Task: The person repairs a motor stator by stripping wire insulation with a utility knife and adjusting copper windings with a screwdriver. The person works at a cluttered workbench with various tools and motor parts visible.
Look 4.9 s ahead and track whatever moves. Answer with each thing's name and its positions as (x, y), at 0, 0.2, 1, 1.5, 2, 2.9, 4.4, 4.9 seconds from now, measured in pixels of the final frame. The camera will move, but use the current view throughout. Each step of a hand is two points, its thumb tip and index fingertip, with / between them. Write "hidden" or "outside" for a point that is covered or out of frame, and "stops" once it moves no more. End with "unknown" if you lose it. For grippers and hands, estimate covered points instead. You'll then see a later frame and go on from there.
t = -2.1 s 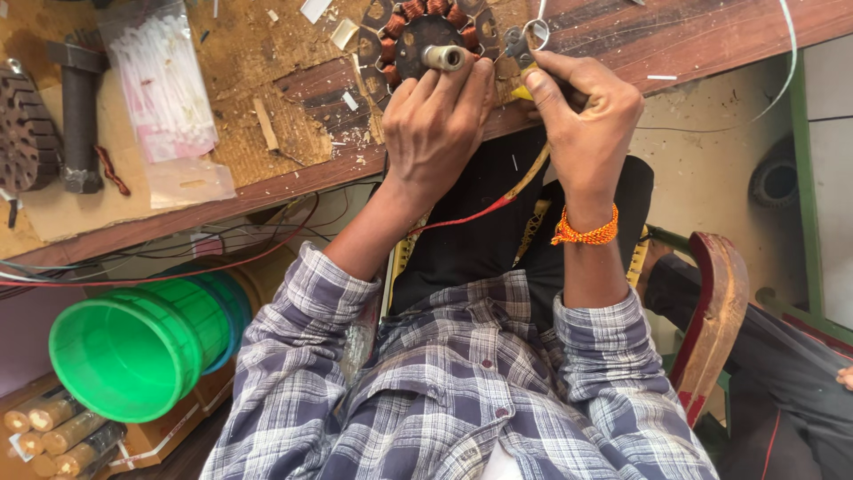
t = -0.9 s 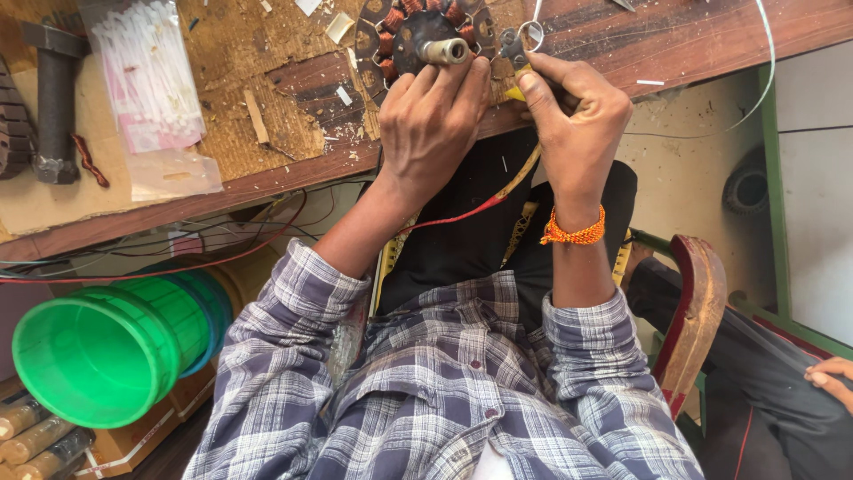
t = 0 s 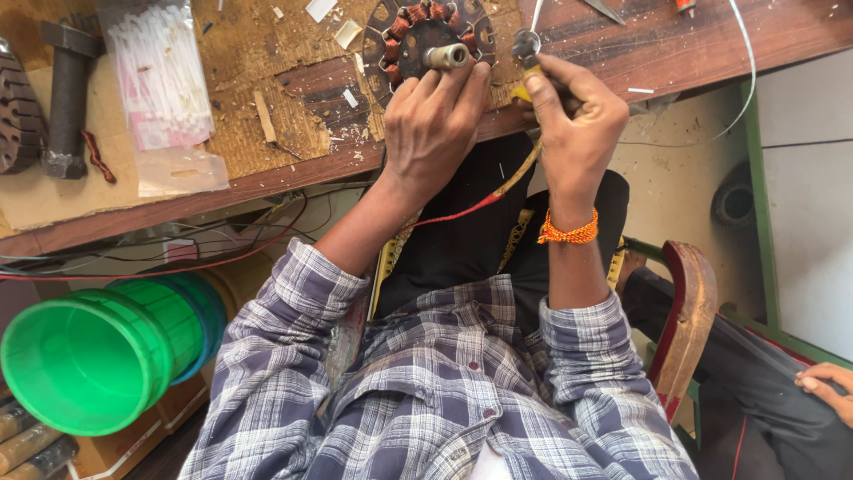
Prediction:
motor stator with copper windings and shaft: (429, 48) (423, 48) (423, 48) (433, 51) (430, 41) (429, 38) (412, 40) (412, 35)
yellow-taped blade tool with red wire: (529, 81) (554, 68) (575, 124) (507, 135) (509, 128) (515, 131) (528, 131) (547, 126)
left hand: (479, 85)/(479, 60) (472, 96)/(471, 76) (421, 115)/(418, 105) (447, 127)/(442, 115) (445, 102)/(443, 90) (452, 107)/(462, 89) (472, 85)/(462, 84) (468, 80)/(459, 82)
right hand: (532, 74)/(539, 53) (539, 68)/(571, 28) (551, 99)/(571, 97) (474, 117)/(482, 106) (473, 104)/(489, 105) (478, 104)/(491, 100) (527, 125)/(526, 99) (537, 120)/(563, 102)

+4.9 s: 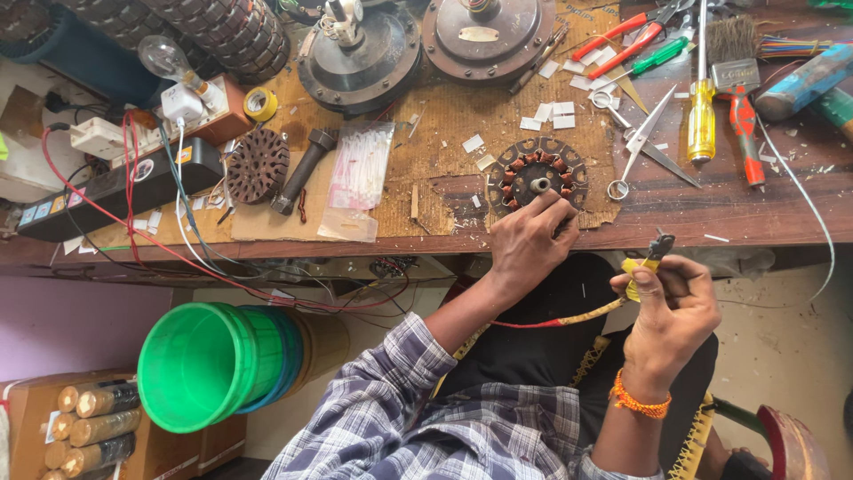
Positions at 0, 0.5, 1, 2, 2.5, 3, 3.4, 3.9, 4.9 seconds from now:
yellow-taped blade tool with red wire: (642, 271) (647, 276) (649, 278) (648, 281) (640, 278) (629, 272) (634, 271) (624, 276) (605, 246)
right hand: (634, 263)/(660, 254) (660, 265)/(664, 261) (662, 269)/(667, 265) (660, 271)/(666, 266) (652, 269)/(656, 264) (640, 263)/(641, 256) (647, 266)/(650, 258) (631, 267)/(641, 261) (611, 236)/(614, 235)

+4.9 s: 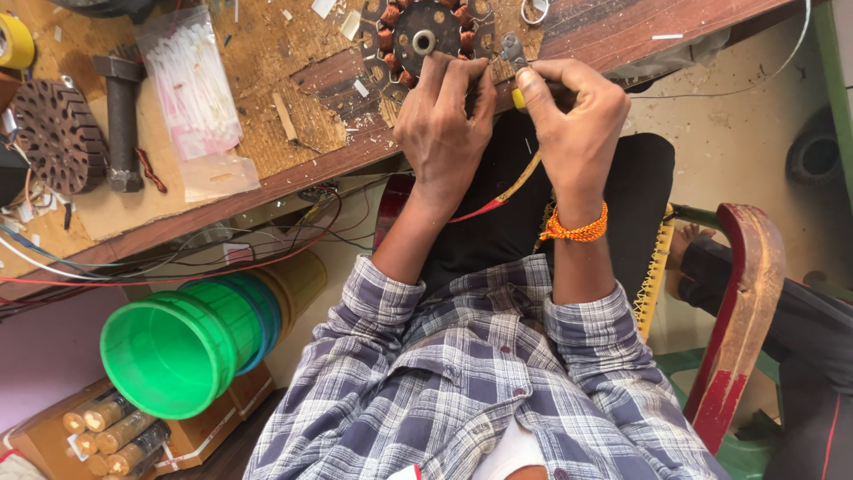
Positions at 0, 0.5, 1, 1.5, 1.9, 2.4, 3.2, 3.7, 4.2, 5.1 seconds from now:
yellow-taped blade tool with red wire: (522, 85) (532, 84) (537, 83) (538, 81) (538, 81) (540, 84) (538, 84) (568, 75) hidden hidden
left hand: (489, 71)/(480, 70) (495, 68)/(483, 69) (498, 70)/(487, 68) (498, 71)/(487, 68) (499, 70)/(488, 69) (501, 68)/(489, 70) (500, 67)/(487, 72) (436, 110)/(391, 57) (305, 225)/(270, 230) (542, 453)/(575, 464)
right hand: (526, 71)/(530, 68) (533, 67)/(536, 64) (536, 67)/(539, 64) (534, 67)/(539, 65) (535, 67)/(538, 65) (538, 69)/(541, 67) (536, 72)/(541, 69) (567, 68)/(574, 51) outside outside

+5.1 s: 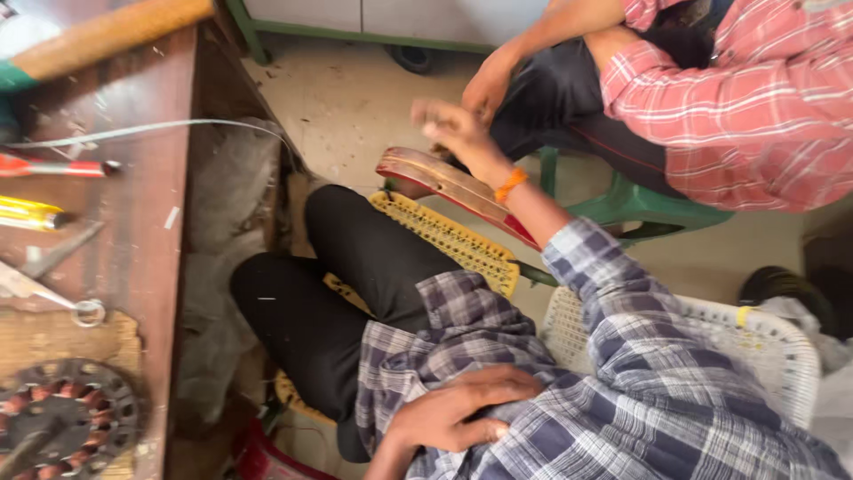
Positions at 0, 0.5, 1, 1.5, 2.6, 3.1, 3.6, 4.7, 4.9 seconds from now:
left hand: (502, 434)/(533, 393) (517, 410)/(544, 377) (525, 362)/(536, 342) (542, 295)/(551, 303) unknown
right hand: (412, 121)/(399, 97) (399, 145)/(387, 107) (389, 154)/(379, 148) (383, 168)/(377, 145) unknown

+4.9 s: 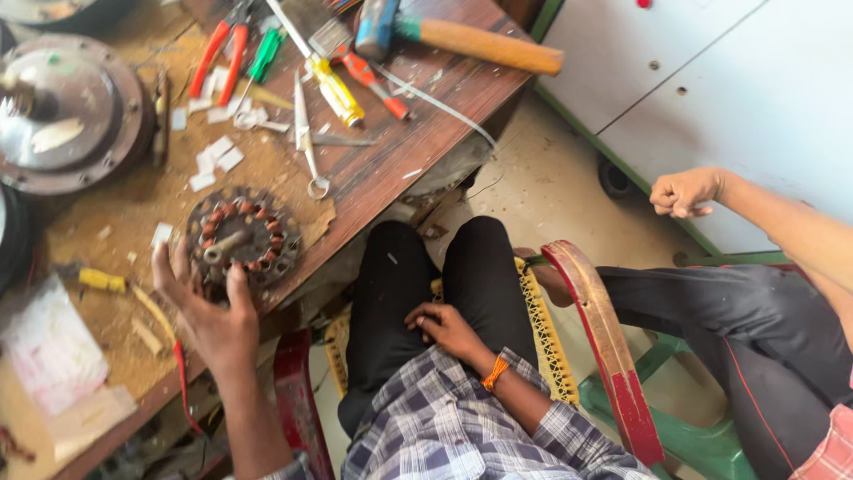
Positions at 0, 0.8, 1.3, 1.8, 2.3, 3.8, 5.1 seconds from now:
motor stator with copper windings and shaft: (244, 239) (241, 230) (234, 235) (235, 234) (236, 239) (249, 214) (260, 226)
left hand: (233, 272)/(158, 240) (304, 261)/(282, 244) (261, 251)/(253, 249) (258, 241)/(248, 241) (219, 268)/(204, 260) (238, 211)/(213, 168) (248, 193)/(241, 175)
right hand: (405, 312)/(394, 315) (406, 317)/(397, 317) (416, 318)/(405, 318) (299, 251)/(288, 244) (270, 251)/(270, 236) (247, 186)/(244, 176) (261, 189)/(256, 176)

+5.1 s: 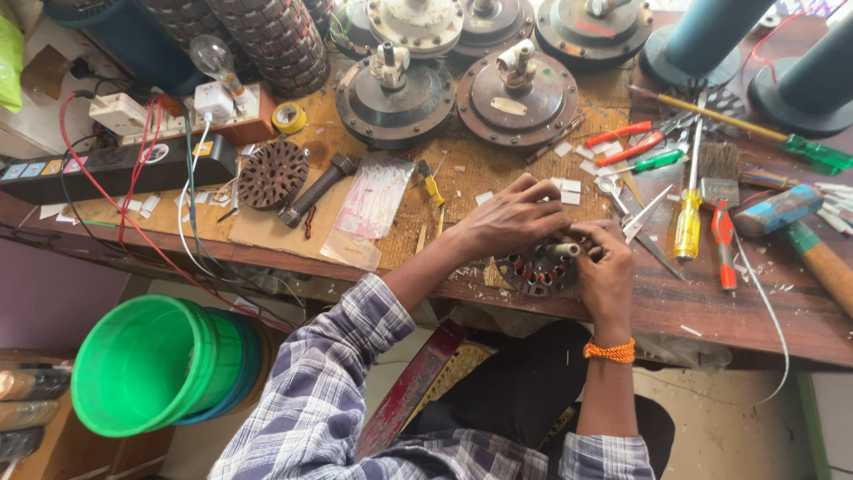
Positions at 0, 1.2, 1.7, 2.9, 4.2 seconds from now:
motor stator with copper windings and shaft: (540, 259) (536, 262) (558, 262) (558, 278) (559, 274)
left hand: (563, 235)/(573, 221) (546, 229)/(540, 192) (562, 244)/(570, 181) (575, 269)/(562, 195) (576, 267)/(558, 192)
right hand: (566, 239)/(569, 227) (558, 249)/(565, 247) (587, 255)/(592, 247) (589, 267)/(597, 261) (597, 267)/(611, 256)

